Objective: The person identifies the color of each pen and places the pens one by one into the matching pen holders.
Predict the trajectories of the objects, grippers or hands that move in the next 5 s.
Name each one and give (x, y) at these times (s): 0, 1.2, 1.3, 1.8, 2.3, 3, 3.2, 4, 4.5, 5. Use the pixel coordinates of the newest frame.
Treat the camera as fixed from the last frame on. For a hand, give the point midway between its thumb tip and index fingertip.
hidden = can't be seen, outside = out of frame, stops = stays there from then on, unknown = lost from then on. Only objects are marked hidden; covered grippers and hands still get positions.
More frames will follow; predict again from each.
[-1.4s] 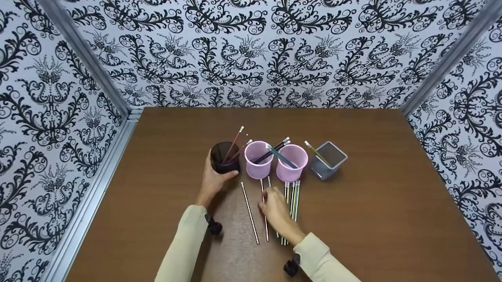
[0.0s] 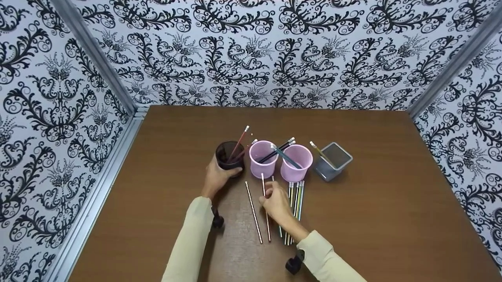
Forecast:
red pencil: (266, 207) (253, 167) (252, 166) (254, 149) (247, 153) (242, 154) stops
right hand: (265, 194) (261, 161) (262, 159) (265, 146) (254, 151) (249, 154) (250, 155) (251, 165) (250, 184) (251, 199)

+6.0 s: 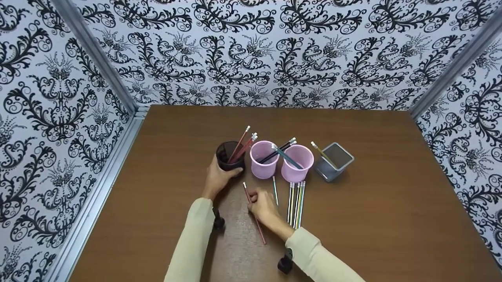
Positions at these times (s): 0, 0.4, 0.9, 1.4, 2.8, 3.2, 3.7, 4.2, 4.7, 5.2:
red pencil: (254, 213) (256, 207) (257, 192) (255, 169) (250, 145) (248, 147) (245, 151) stops
right hand: (252, 203) (253, 197) (255, 184) (258, 162) (258, 143) (258, 145) (253, 151) (253, 151) (260, 155) (269, 160)

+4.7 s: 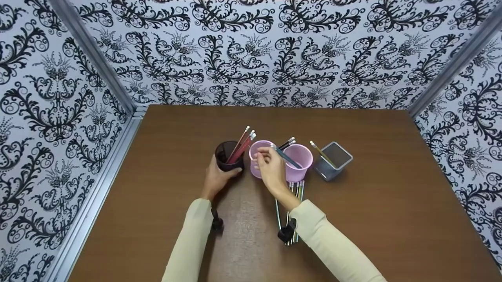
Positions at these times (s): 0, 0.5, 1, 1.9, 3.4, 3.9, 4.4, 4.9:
left hand: (234, 162) (233, 163) (228, 172) (252, 177) (265, 161) stops
right hand: (259, 155) (268, 160) (288, 168) (298, 189) (295, 194) (298, 193) (296, 191) (296, 182)

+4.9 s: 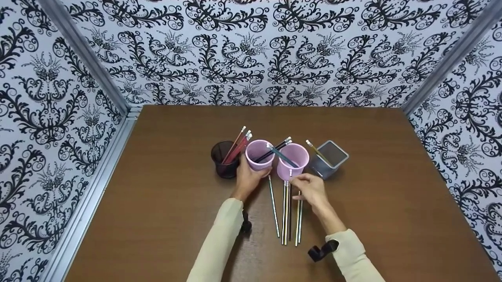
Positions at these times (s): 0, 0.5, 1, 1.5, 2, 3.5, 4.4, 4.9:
black pencil: (290, 205) (289, 186) (290, 163) (292, 137) (293, 125) (275, 149) stops
right hand: (293, 181) (299, 162) (305, 140) (317, 119) (316, 113) (293, 136) (299, 139) (303, 155)

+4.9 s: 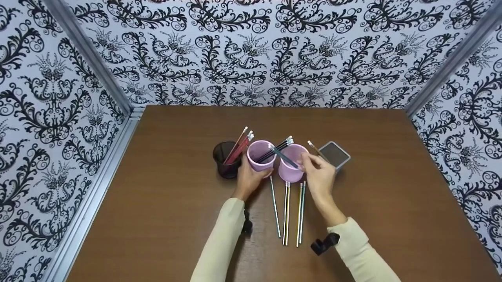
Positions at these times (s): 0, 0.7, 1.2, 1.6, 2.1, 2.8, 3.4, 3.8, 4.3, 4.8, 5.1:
black pencil: (285, 213) (285, 213) (285, 213) (283, 213) (284, 208) (282, 199) (287, 172) (289, 154) (291, 132) (292, 124) (291, 124)
right hand: (304, 156) (289, 188) (285, 202) (283, 203) (284, 196) (282, 183) (294, 161) (298, 140) (302, 120) (311, 113) (307, 115)

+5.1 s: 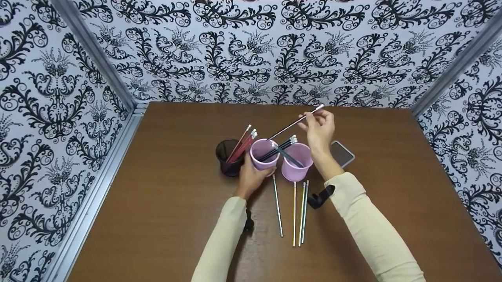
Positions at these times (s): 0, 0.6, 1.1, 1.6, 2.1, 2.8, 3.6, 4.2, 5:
black pencil: (295, 123) (287, 135) (283, 139) (279, 142) (277, 146) stops
left hand: (266, 160) (266, 160) (266, 160) (266, 160) (266, 160) (266, 160) (264, 163) (263, 181) (276, 194)
right hand: (312, 114) (304, 124) (303, 126) (299, 128) (295, 132) (298, 134) (304, 144) (310, 159) (308, 166)

